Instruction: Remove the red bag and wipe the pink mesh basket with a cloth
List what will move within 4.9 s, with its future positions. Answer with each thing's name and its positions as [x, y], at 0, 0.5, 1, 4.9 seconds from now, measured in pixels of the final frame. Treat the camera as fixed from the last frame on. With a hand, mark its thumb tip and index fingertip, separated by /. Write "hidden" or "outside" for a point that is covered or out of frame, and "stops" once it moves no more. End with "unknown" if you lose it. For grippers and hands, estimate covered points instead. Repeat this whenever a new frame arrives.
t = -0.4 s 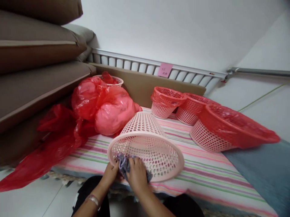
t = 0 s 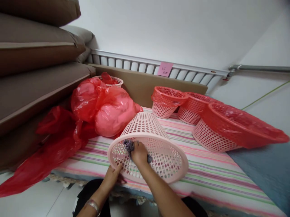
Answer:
gray-purple cloth: [131, 148] [141, 141] [126, 172] [136, 147]
left hand: [124, 162]/[124, 165] [123, 159]/[123, 168] [124, 162]/[125, 169] [132, 165]/[129, 163]
right hand: [135, 150]/[134, 144] [136, 134]/[136, 128] [129, 178]/[128, 166] [138, 146]/[138, 140]

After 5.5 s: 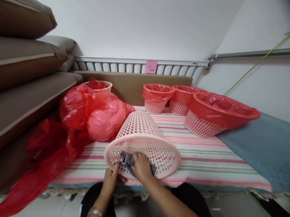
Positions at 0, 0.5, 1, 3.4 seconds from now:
gray-purple cloth: [129, 162] [127, 166] [125, 170] [133, 141]

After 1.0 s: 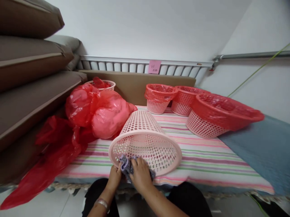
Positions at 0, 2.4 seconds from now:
gray-purple cloth: [128, 166] [135, 139]
right hand: [132, 172]/[131, 162] [134, 137]/[134, 129]

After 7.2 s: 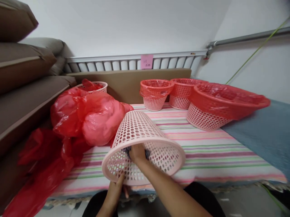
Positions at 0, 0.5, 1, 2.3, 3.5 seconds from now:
gray-purple cloth: [130, 152] [139, 143] [129, 162] stops
right hand: [130, 147]/[130, 139] [129, 138]/[130, 131] [133, 167]/[132, 157] [134, 162]/[132, 155] [133, 165]/[132, 155]

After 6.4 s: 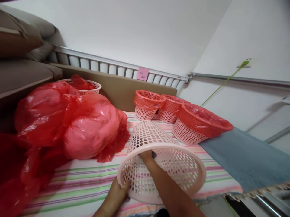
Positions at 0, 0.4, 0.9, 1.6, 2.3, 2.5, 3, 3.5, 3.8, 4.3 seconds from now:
pink mesh basket: [158, 162] [154, 158] [154, 164] [153, 160] [147, 160] [148, 160] [147, 156] [144, 159] [144, 158] [144, 156]
gray-purple cloth: [152, 155] [138, 155] [132, 176] [138, 157] [126, 178] [131, 156] [132, 154] [124, 185] [128, 154] [128, 154]
left hand: [133, 177]/[129, 169] [132, 175]/[127, 166] [127, 178]/[127, 175] [126, 179]/[125, 171] [119, 173]/[118, 167] [119, 174]/[118, 165] [123, 175]/[120, 167] [116, 173]/[117, 163] [118, 175]/[116, 164] [121, 176]/[117, 166]
right hand: [139, 144]/[138, 140] [139, 153]/[139, 148] [137, 181]/[135, 169] [134, 147]/[135, 143] [133, 180]/[130, 170] [132, 155]/[131, 148] [131, 149]/[131, 144] [130, 188]/[127, 176] [128, 152]/[129, 145] [127, 156]/[127, 148]

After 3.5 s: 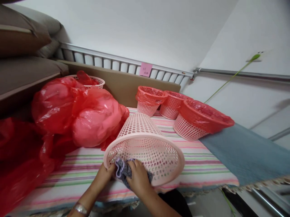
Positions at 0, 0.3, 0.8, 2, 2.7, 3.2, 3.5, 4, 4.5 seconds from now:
gray-purple cloth: [125, 171] [130, 145] [129, 145] [130, 148] [121, 165] [120, 173] [120, 174] [127, 143] [133, 142]
left hand: [118, 160]/[119, 152] [119, 161]/[118, 153] [122, 162]/[119, 155] [120, 162]/[120, 159] [113, 159]/[114, 153] [112, 158]/[116, 154] [112, 158]/[115, 154] [115, 159]/[115, 158] [117, 162]/[118, 161]
right hand: [130, 174]/[128, 164] [130, 144]/[130, 138] [128, 147]/[129, 140] [126, 141]/[127, 135] [125, 169]/[123, 160] [124, 177]/[120, 166] [124, 175]/[120, 166] [127, 141]/[127, 135] [128, 137]/[128, 133]

